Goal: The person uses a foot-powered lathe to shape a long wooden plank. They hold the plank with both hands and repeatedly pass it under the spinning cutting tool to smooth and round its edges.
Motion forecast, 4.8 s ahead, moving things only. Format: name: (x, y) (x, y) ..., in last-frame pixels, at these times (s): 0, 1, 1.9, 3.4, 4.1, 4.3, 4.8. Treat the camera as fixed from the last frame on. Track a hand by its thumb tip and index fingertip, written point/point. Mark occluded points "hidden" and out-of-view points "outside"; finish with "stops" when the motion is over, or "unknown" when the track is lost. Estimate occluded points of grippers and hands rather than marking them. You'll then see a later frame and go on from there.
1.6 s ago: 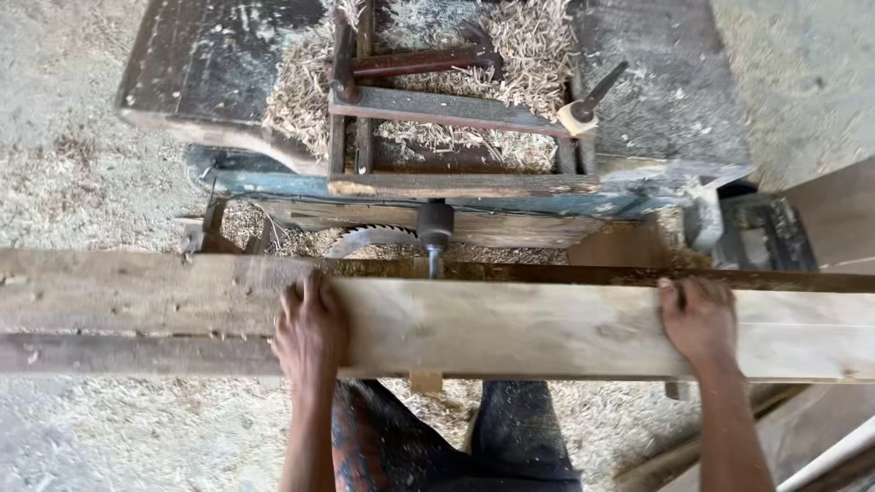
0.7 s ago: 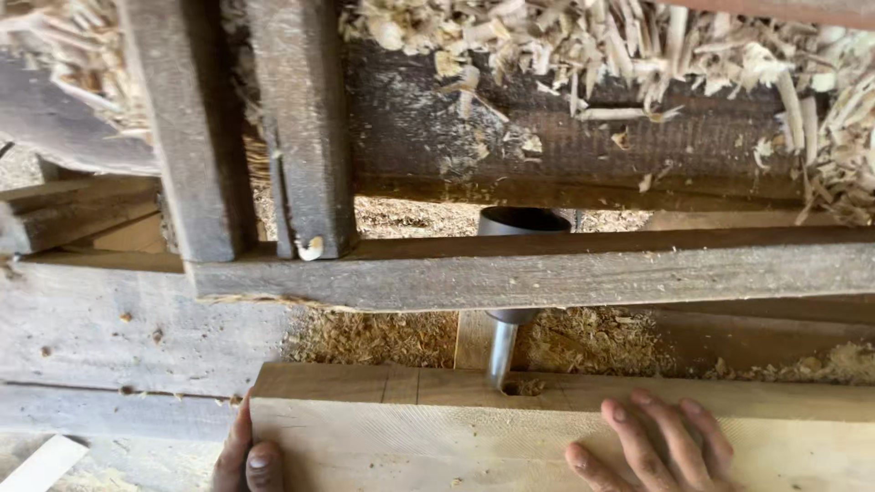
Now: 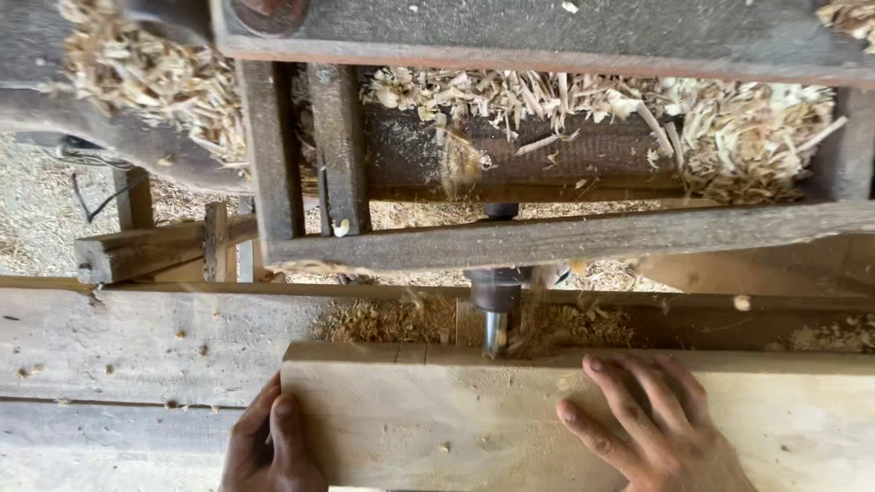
long pale wooden plank: (581, 421) outside (621, 451) (632, 452) (652, 468) (649, 440) (605, 430)
left hand: (281, 397)/(279, 383) (329, 428)/(329, 411) (336, 400)/(335, 386) (300, 385)/(306, 386) (301, 348)/(300, 349) (303, 352)/(304, 349) (296, 409)/(281, 389)
right hand: (565, 487)/(566, 396) outside/(574, 472) outside/(572, 430) outside/(545, 426) outside/(543, 408) (538, 489)/(545, 403) (563, 461)/(553, 408)

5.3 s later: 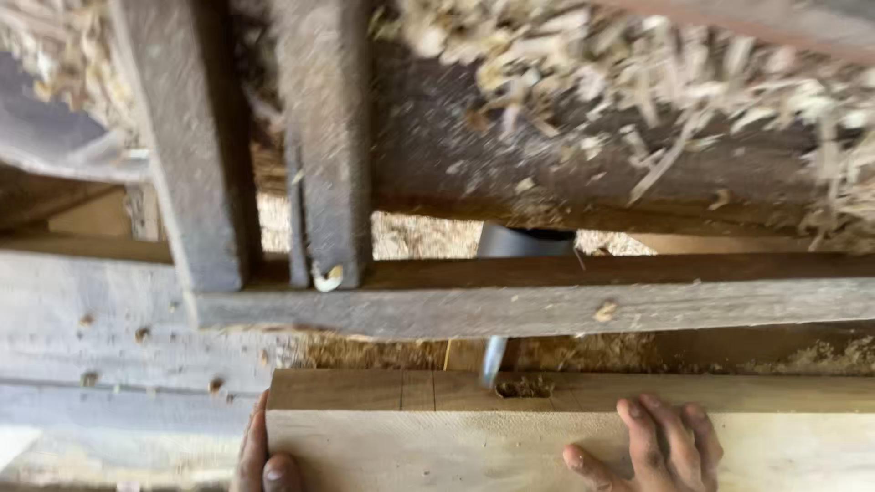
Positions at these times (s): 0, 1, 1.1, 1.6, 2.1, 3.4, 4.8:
long pale wooden plank: (574, 437) outside outside outside outside outside outside
left hand: (271, 424)/(252, 387) (243, 392)/(232, 347) (265, 402)/(247, 350) (215, 488)/(211, 445) (254, 387)/(227, 330) (300, 434)/(299, 421) (300, 419)/(299, 407)
right hand: (572, 469)/(583, 434) outside/(595, 452) outside/(605, 490) outside outside/(590, 431) outside/(548, 463) outside/(566, 477)

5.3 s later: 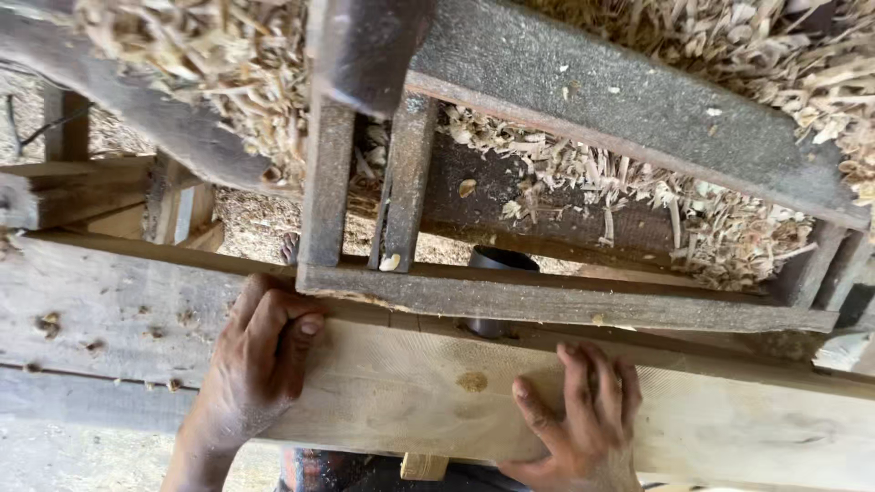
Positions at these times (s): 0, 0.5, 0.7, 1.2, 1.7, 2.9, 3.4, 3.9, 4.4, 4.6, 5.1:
long pale wooden plank: (581, 406) (584, 415) (612, 450) outside outside outside (514, 446) (558, 463) (569, 450) (578, 440) outside
left hand: (305, 317)/(301, 314) (299, 321)/(296, 322) (307, 332)/(308, 335) (319, 238)/(311, 223) (292, 473)/(263, 427) (269, 475)/(262, 411) (252, 437)/(240, 396) (272, 400)/(263, 375) (273, 377)/(267, 362) (278, 345)/(277, 332) (315, 412)/(327, 368)
right hand: (491, 448)/(523, 369) (497, 461)/(524, 384) (489, 457)/(508, 388) outside (810, 486)/(805, 450) outside (521, 464)/(534, 434) (510, 490)/(532, 444) outside/(531, 427) (506, 480)/(532, 407) outside/(524, 474)

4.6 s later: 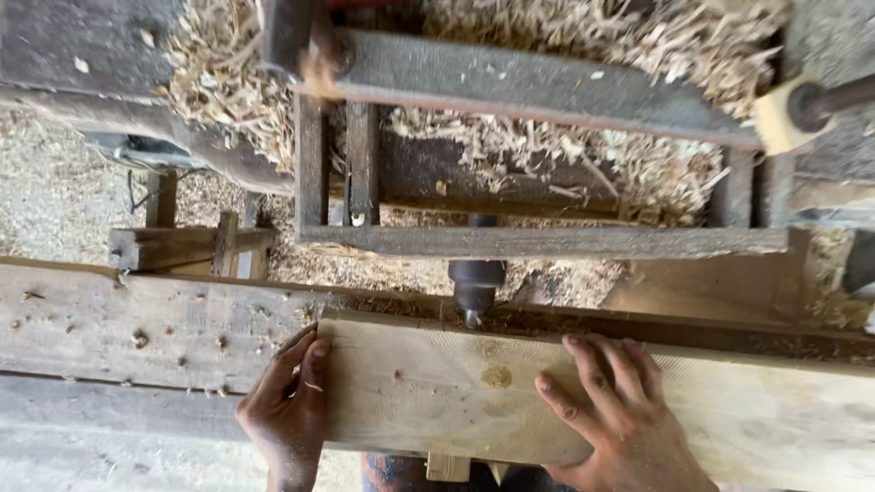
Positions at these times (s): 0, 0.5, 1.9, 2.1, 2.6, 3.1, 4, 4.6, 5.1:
long pale wooden plank: (595, 406) outside (563, 409) (559, 397) (529, 432) (542, 419) outside outside outside
left hand: (313, 337)/(312, 329) (340, 383)/(348, 346) (317, 376)/(317, 372) (308, 384)/(311, 377) (310, 464)/(277, 423) (302, 420)/(281, 391) (323, 370)/(322, 334) (287, 366)/(302, 336) (299, 425)/(321, 403)
right hand: (537, 466)/(541, 375) outside/(539, 438) (536, 440)/(520, 411) (530, 445)/(518, 414) (535, 460)/(522, 429) (527, 453)/(517, 417) outside/(500, 460) outside/(477, 430) outside/(493, 458)

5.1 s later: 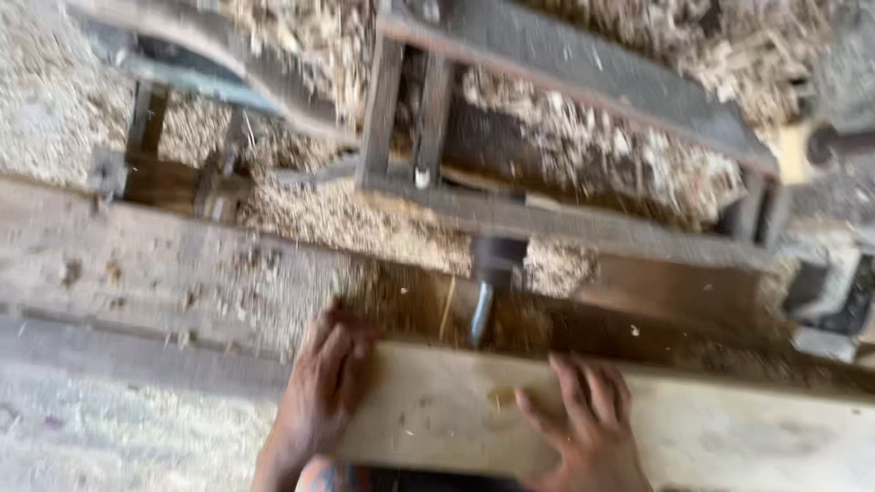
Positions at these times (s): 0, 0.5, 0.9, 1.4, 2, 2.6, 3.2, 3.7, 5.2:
long pale wooden plank: (608, 426) (579, 354) (583, 346) (586, 346) (602, 360) (595, 372) (555, 413) (540, 383) outside
left hand: (352, 347)/(369, 331) (361, 303)/(376, 296) (361, 289)/(373, 283) (354, 292)/(367, 283) (313, 291)/(331, 292) (364, 282)/(371, 283) (352, 417)/(327, 379) (348, 378)/(330, 348) (358, 371)/(364, 350)
right hand: (512, 455)/(521, 384) (510, 424)/(521, 353) (509, 413)/(527, 340) (497, 377)/(528, 315) (485, 422)/(509, 336) (511, 418)/(519, 338) (532, 447)/(529, 401) (533, 414)/(525, 382) outside/(515, 428)

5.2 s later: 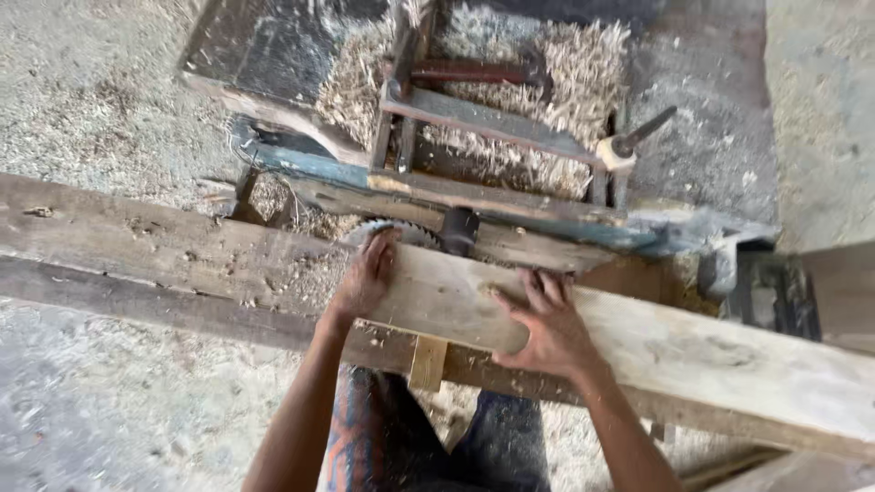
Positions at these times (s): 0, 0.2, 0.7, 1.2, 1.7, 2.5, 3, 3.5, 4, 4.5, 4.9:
long pale wooden plank: (622, 344) (613, 328) (538, 288) (531, 288) (531, 277) (548, 294) (532, 297) (530, 307) (515, 296) (521, 294) (512, 282)
left hand: (386, 260)/(390, 252) (394, 268)/(392, 253) (397, 265)/(392, 257) (387, 267)/(388, 258) (388, 256)/(391, 250) (407, 277)/(394, 261) (375, 275)/(363, 270) (358, 268)/(361, 266) (388, 284)/(375, 272) (365, 262)/(356, 260) (387, 256)/(375, 255)
right hand: (496, 370)/(495, 301) (503, 368)/(500, 299) (499, 355)/(494, 291) (490, 338)/(481, 291) (487, 313)/(503, 259) (523, 348)/(517, 289) (522, 376)/(515, 301) (506, 354)/(499, 298) (524, 336)/(505, 304) (502, 335)/(491, 288) (518, 320)/(506, 288)

